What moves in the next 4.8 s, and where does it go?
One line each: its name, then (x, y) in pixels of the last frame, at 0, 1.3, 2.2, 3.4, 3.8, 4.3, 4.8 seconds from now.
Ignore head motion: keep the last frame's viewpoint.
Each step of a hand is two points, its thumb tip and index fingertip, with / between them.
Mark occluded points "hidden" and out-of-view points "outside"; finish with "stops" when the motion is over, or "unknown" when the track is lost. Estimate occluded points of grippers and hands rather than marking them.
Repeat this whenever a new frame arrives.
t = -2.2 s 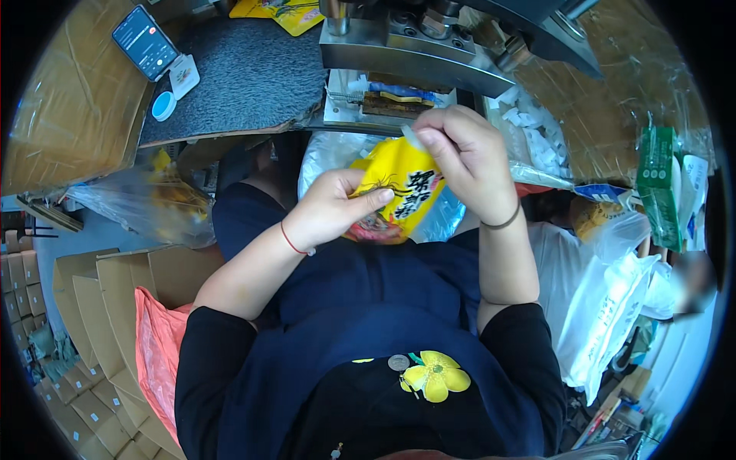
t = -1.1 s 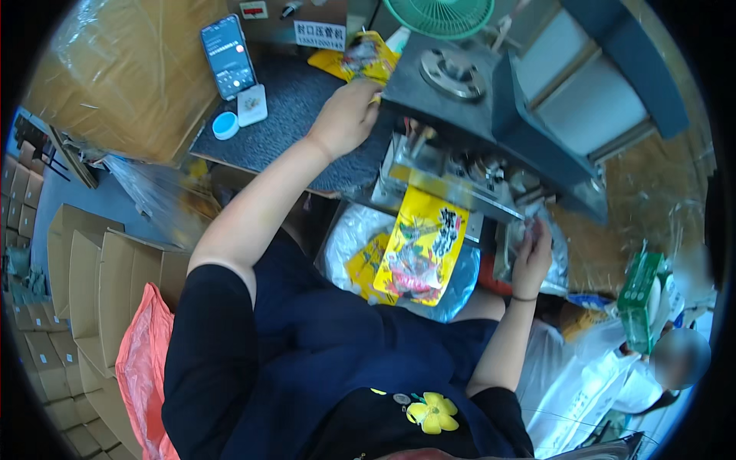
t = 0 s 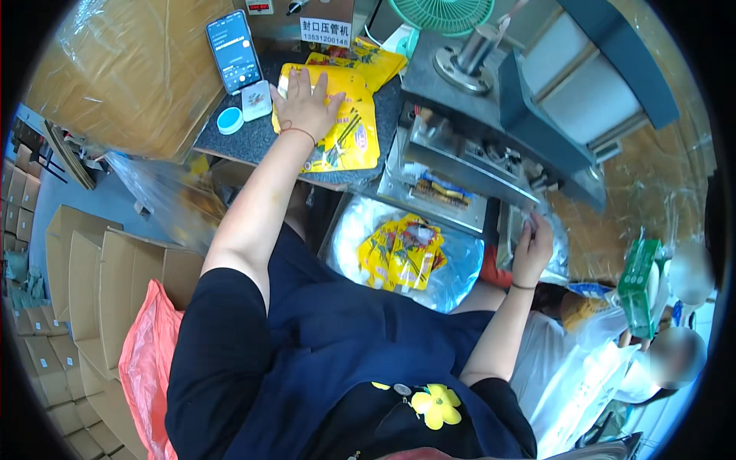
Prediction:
yellow printed pouch: (343, 129) (438, 236) (456, 269) hidden hidden hidden hidden
yellow printed pouch: hidden (337, 140) (420, 245) (429, 238) (429, 238) (429, 238) hidden
yellow printed pouch: hidden hidden (359, 170) (352, 178) (418, 247) (432, 270) (430, 260)
stack of yellow pouches: (322, 113) (356, 127) stops
white plastic spout: hidden hidden hidden (552, 230) (508, 237) (474, 244) (458, 208)
left hand: (338, 99)/(321, 76) (429, 241)/(441, 227) (408, 250)/(406, 249) (331, 193)/(340, 173) (409, 256)/(407, 252) (425, 282)/(416, 279) (429, 272)/(443, 256)
right hand: (530, 224)/(534, 214) (520, 233)/(527, 213) (466, 227)/(468, 215) (551, 231)/(556, 216) (507, 235)/(510, 218) (473, 244)/(472, 239) (526, 235)/(529, 219)

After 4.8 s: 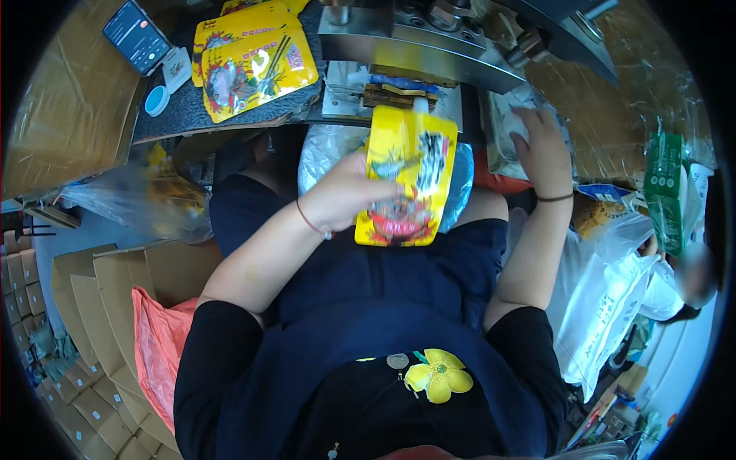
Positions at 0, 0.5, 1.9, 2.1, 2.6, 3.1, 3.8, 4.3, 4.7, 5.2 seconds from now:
yellow printed pouch: (405, 176) (396, 150) hidden hidden hidden hidden hidden hidden hidden hidden
yellow printed pouch: (260, 71) (260, 76) (397, 149) (397, 149) hidden hidden hidden hidden hidden hidden
yellow printed pouch: hidden hidden (258, 78) (280, 114) (405, 186) (397, 147) (396, 149) (396, 149) hidden hidden
yellow printed pouch: hidden hidden hidden (257, 70) (257, 70) (257, 70) (327, 136) (418, 205) (395, 148) (396, 150)
yellow printed pouch: hidden hidden hidden hidden hidden hidden (253, 71) (253, 71) (253, 71) (302, 116)
white plastic spout: hidden hidden hidden (512, 132) (441, 135) hidden hidden hidden hidden hidden
white plastic spout: hidden hidden hidden hidden hidden hidden (491, 148) (450, 146) hidden hidden
left hand: (404, 191)/(418, 168) (296, 108)/(280, 74) (310, 91)/(284, 63) (286, 130)/(284, 102) (397, 187)/(407, 185) (395, 145)/(408, 132) (305, 141)/(307, 131) (411, 203)/(423, 199) (387, 131)/(391, 120) (289, 135)/(293, 120)
right hand: (516, 128)/(515, 109) (527, 126)/(530, 115) (510, 117)/(515, 107) (502, 136)/(507, 125) (446, 130)/(443, 133) (506, 117)/(512, 97) (502, 154)/(506, 121) (463, 132)/(451, 120) (504, 127)/(500, 110) (478, 139)/(475, 129)

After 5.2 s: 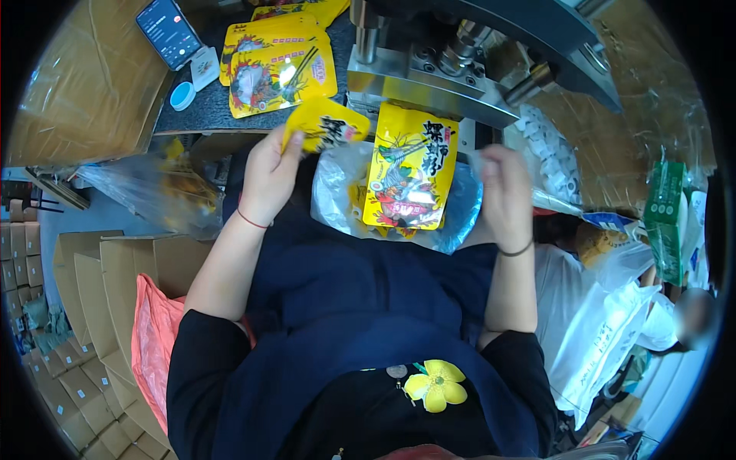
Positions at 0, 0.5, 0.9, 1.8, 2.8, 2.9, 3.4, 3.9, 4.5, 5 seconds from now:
yellow printed pouch: (324, 127) (427, 226) (407, 167) (385, 169) (385, 169) (385, 169) hidden hidden hidden hidden
yellow printed pouch: (283, 78) (283, 78) (283, 78) (408, 186) (440, 220) (433, 211) (395, 165) (395, 165) (395, 165) hidden
yellow printed pouch: hidden hidden hidden (283, 77) (283, 77) (283, 77) (283, 77) (386, 163) (432, 217) (403, 162)
white plastic spout: (478, 161) (459, 173) hidden hidden hidden hidden hidden hidden hidden hidden
white plastic spout: hidden hidden hidden (431, 148) (477, 175) (465, 160) hidden hidden hidden hidden
left hand: (310, 144)/(314, 130) (421, 219)/(431, 213) (407, 150)/(419, 143) (393, 195)/(397, 189) (436, 224)/(446, 219) (427, 218)/(439, 207) (363, 108)/(337, 72) (359, 181)/(371, 168) (431, 214)/(439, 212) (405, 149)/(408, 135)
right hand: (489, 162)/(487, 152) (469, 165)/(460, 154) (520, 145)/(525, 128) (455, 148)/(453, 147) (484, 167)/(480, 167) (504, 152)/(506, 140) (535, 165)/(536, 151) (453, 159)/(454, 141) (469, 170)/(464, 169) (518, 160)/(523, 154)

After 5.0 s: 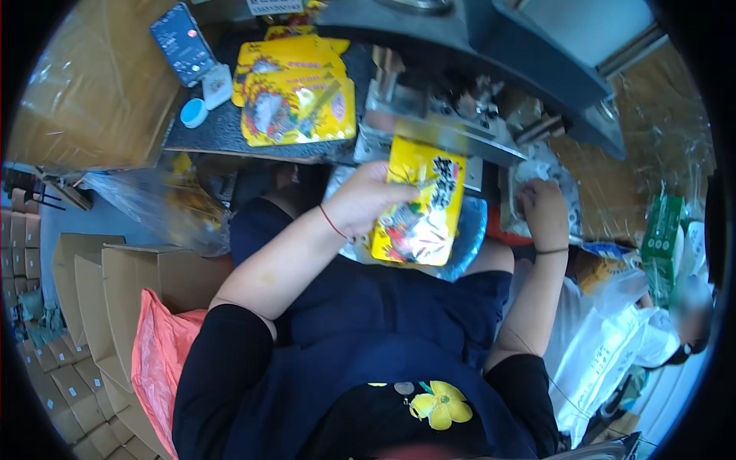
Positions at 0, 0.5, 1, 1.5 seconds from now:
yellow printed pouch: (419, 201) (400, 201) stops
yellow printed pouch: (299, 109) (350, 151) (429, 258) (441, 260)
white plastic spout: hidden (508, 213) (465, 211) hidden
left hand: (419, 185)/(422, 169) (330, 176)/(336, 160) (431, 240)/(439, 241) (447, 257)/(456, 252)
right hand: (525, 195)/(530, 188) (512, 196)/(514, 195) (477, 202)/(475, 194) (484, 207)/(478, 200)

